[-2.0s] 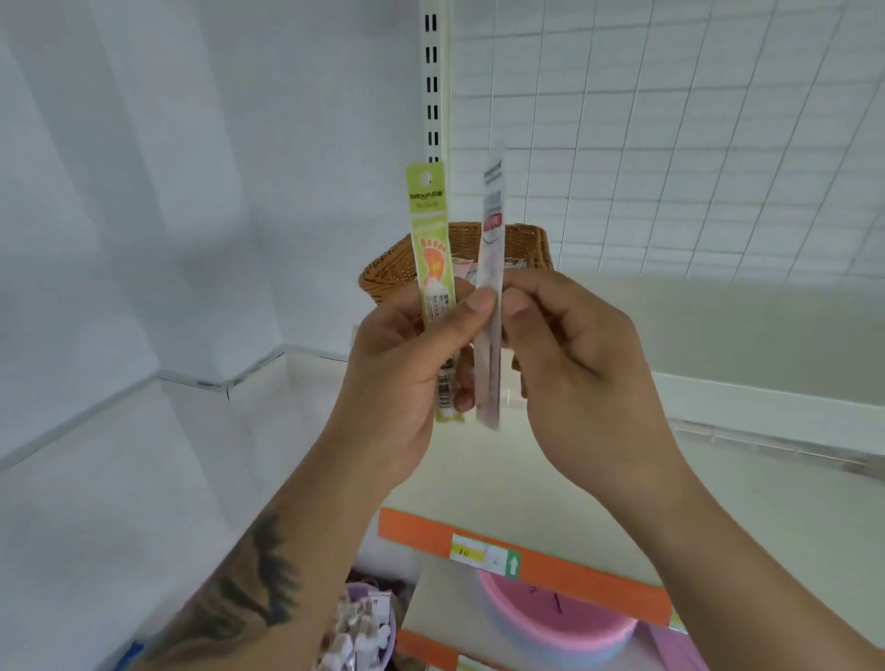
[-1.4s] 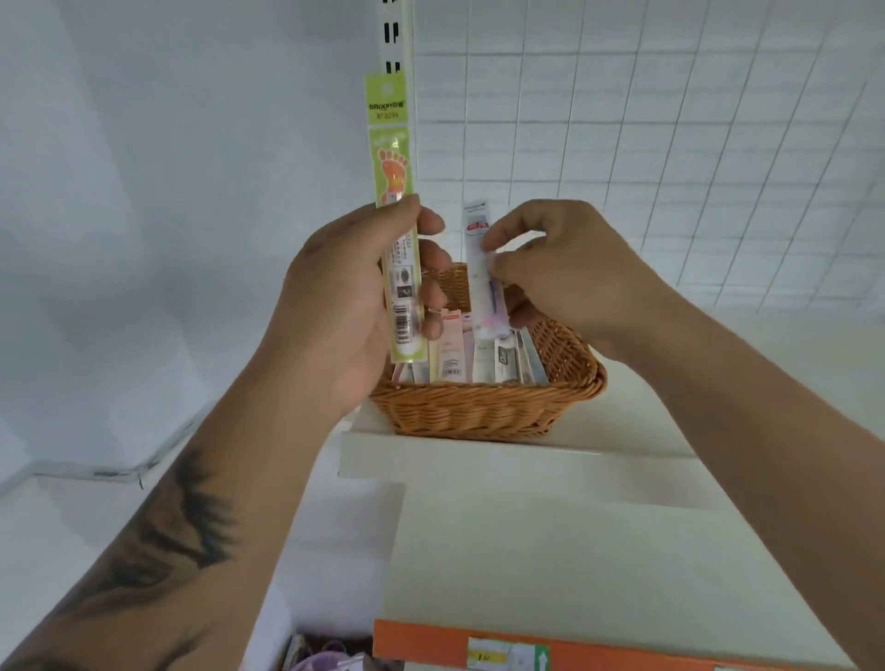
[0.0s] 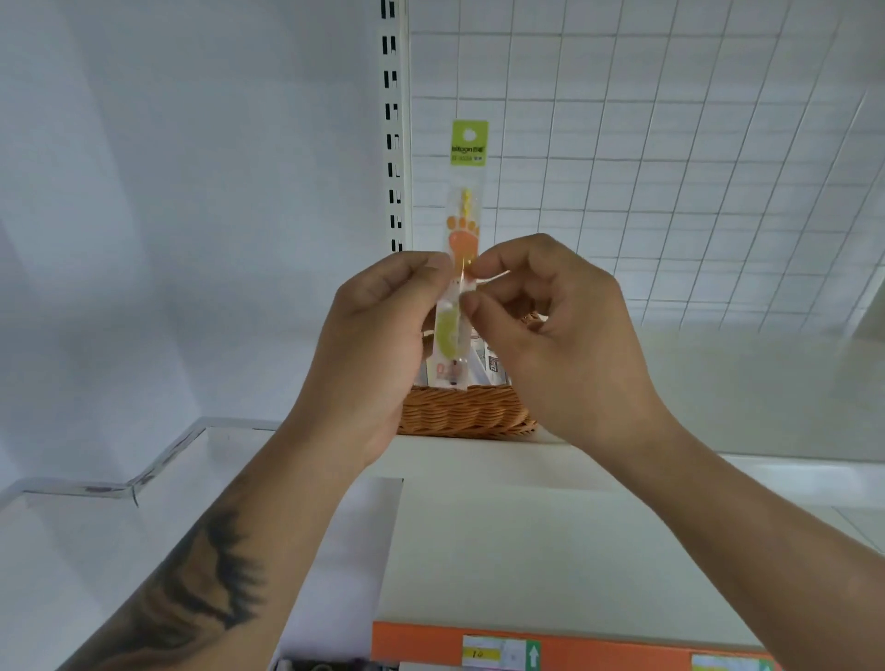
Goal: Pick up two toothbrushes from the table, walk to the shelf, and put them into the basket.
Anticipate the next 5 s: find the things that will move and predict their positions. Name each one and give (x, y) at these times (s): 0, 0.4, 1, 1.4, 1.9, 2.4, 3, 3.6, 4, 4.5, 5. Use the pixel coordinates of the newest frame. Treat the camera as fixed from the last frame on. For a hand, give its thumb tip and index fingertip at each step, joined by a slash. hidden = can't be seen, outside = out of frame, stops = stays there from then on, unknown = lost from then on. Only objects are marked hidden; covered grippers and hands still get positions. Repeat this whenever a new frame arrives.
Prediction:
green footprint toothbrush pack: (459, 256) (484, 316) hidden hidden hidden hidden hidden hidden hidden hidden hidden
pink toothbrush pack: (440, 353) (440, 353) (440, 353) (433, 344) (427, 351) (407, 355) hidden hidden hidden hidden hidden
left hand: (441, 263)/(468, 279) (422, 406)/(420, 354) (398, 393)/(395, 321) (391, 383)/(400, 329) (390, 385)/(404, 337) (388, 395)/(395, 332) outside unknown
right hand: (470, 297)/(475, 275) (493, 318)/(480, 314) (438, 358)/(452, 361) (442, 359)/(459, 353) (449, 348)/(465, 348) (427, 292)/(441, 320) outside/(411, 670) unknown

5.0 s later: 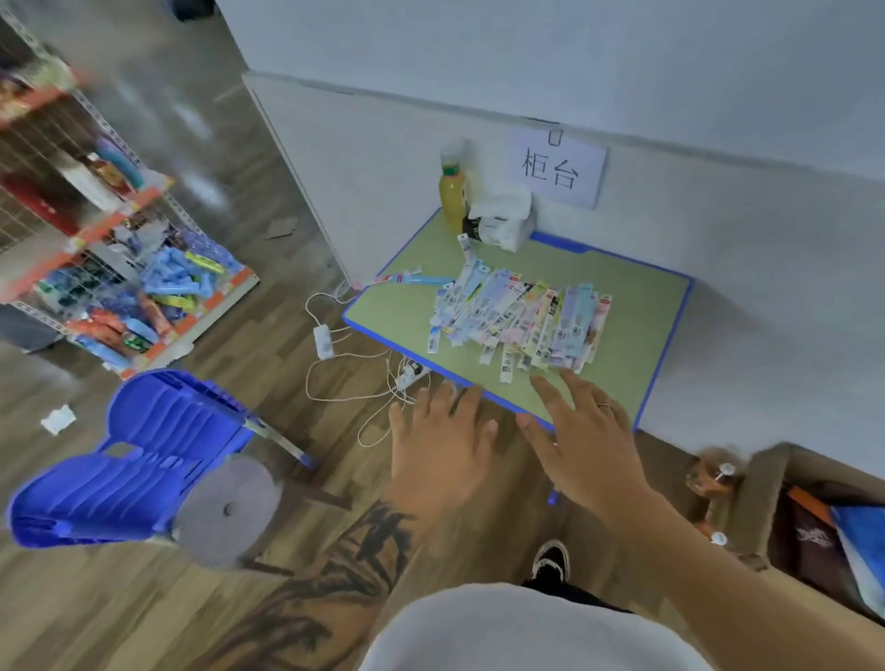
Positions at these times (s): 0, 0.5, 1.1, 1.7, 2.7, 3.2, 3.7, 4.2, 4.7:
lavender toothbrush pack: hidden (491, 299) (491, 299) (494, 292) (604, 432) outside outside outside hidden
black and white toothbrush pack: hidden hidden (506, 346) (528, 326) (606, 465) outside outside outside hidden
left hand: (491, 419)/(477, 379) (510, 335)/(493, 308) (489, 294)/(479, 297) (494, 296)/(482, 294) (594, 426)/(601, 428) outside outside outside unknown
right hand: (524, 415)/(535, 375) (533, 344)/(541, 322) (536, 328)/(552, 328) (529, 332)/(536, 337) (620, 460)/(627, 464) outside outside unknown

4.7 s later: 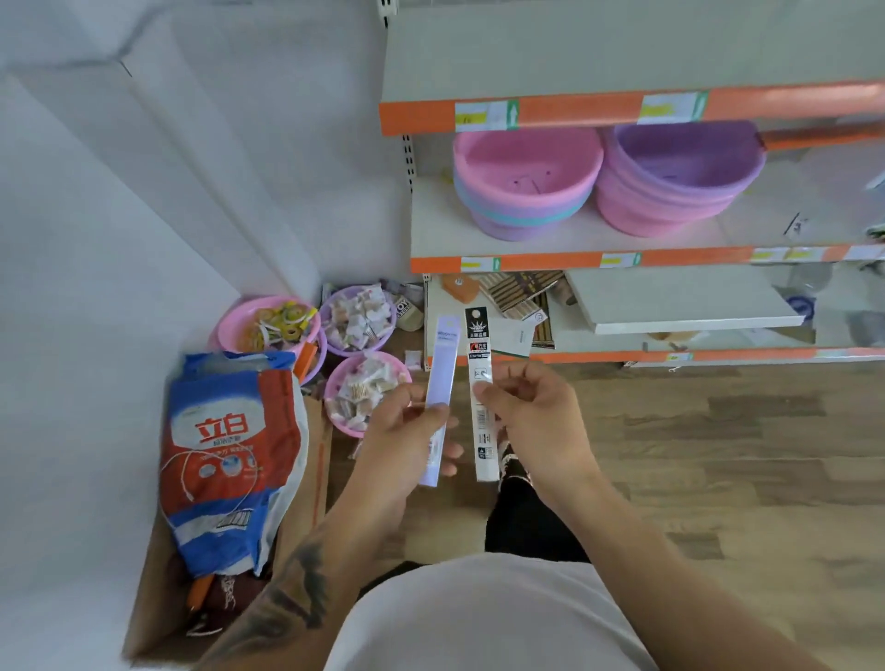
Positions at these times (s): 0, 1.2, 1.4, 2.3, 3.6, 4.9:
lavender toothbrush pack: (440, 396) outside outside outside outside hidden
black and white toothbrush pack: (481, 394) outside outside outside hidden hidden
left hand: (440, 408)/(440, 402) outside outside outside outside (336, 227)/(237, 236)
right hand: (479, 385)/(483, 379) outside outside outside outside (327, 212)/(295, 206)

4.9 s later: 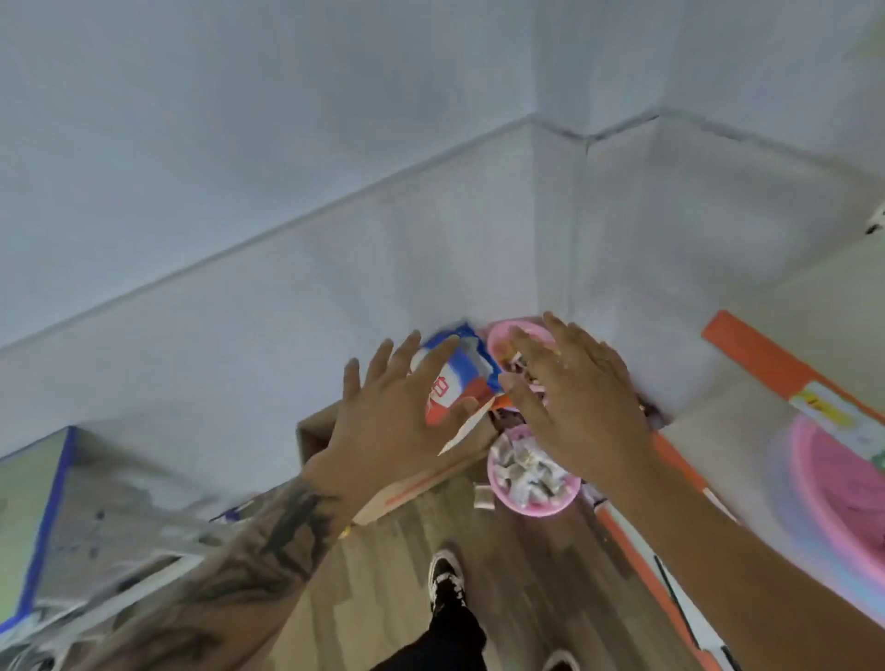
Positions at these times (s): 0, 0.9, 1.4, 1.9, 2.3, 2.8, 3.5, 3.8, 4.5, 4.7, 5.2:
left hand: (479, 398)/(451, 335) outside/(4, 663) outside outside outside outside outside outside outside outside outside
right hand: (510, 374)/(517, 342) outside/(66, 616) outside outside outside outside outside outside outside outside outside

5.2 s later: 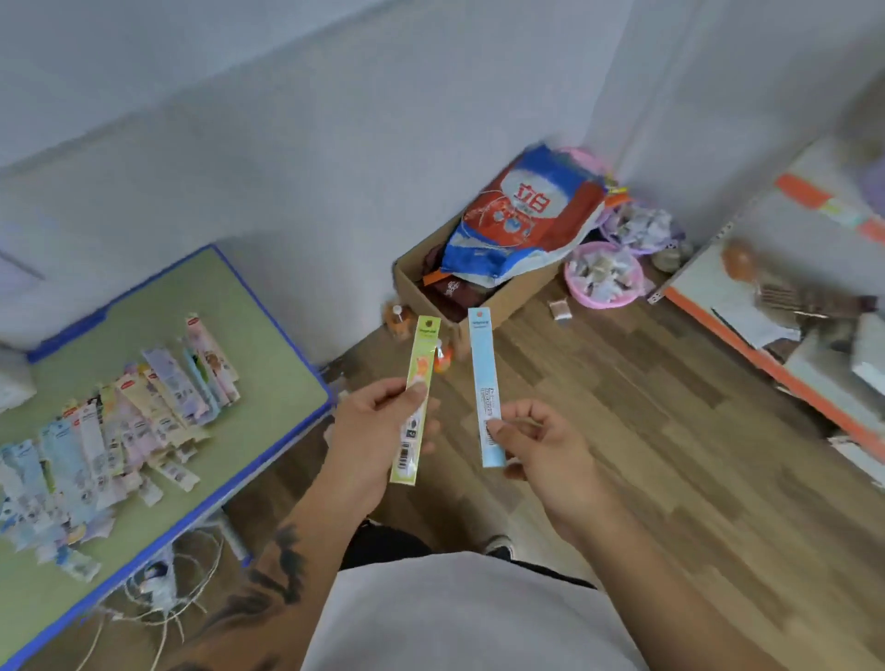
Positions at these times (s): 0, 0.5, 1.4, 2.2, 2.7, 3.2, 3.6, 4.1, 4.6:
green footprint toothbrush pack: (415, 400) (643, 385) (834, 205) outside outside outside outside outside outside
light blue toothbrush pack: (485, 387) (727, 411) outside outside outside outside outside outside outside
left hand: (423, 387)/(425, 380) (671, 378)/(670, 376) (857, 193)/(855, 199) outside outside outside outside outside outside
right hand: (491, 423)/(494, 422) (707, 445)/(713, 456) (878, 232)/(874, 230) outside outside outside outside outside outside

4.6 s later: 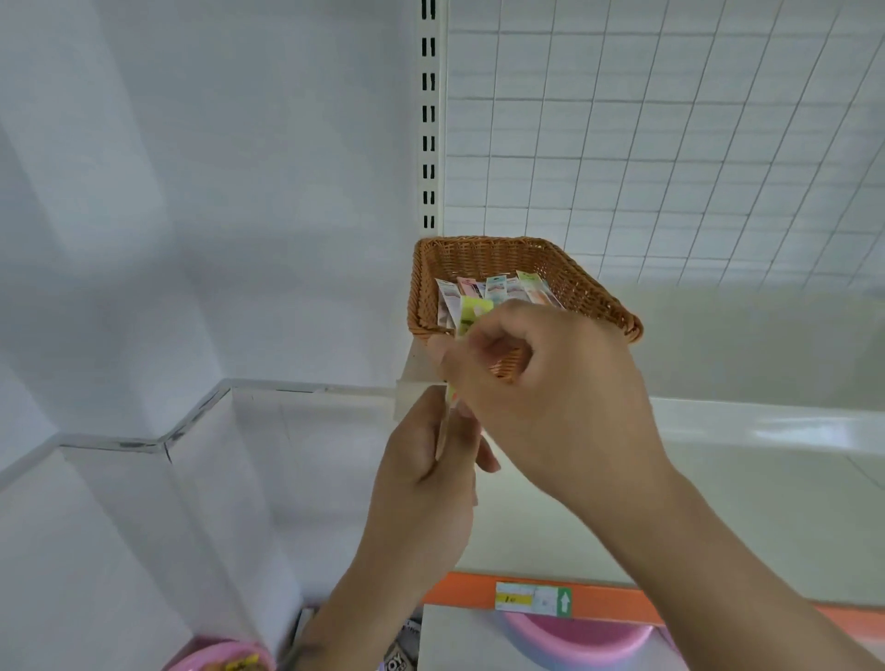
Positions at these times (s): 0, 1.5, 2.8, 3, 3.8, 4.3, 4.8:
green footprint toothbrush pack: (459, 362) (494, 304) hidden hidden hidden hidden hidden
left hand: (465, 399)/(486, 435) (476, 495)/(443, 398) unknown
right hand: (440, 339)/(472, 361) (531, 289)/(527, 284) unknown

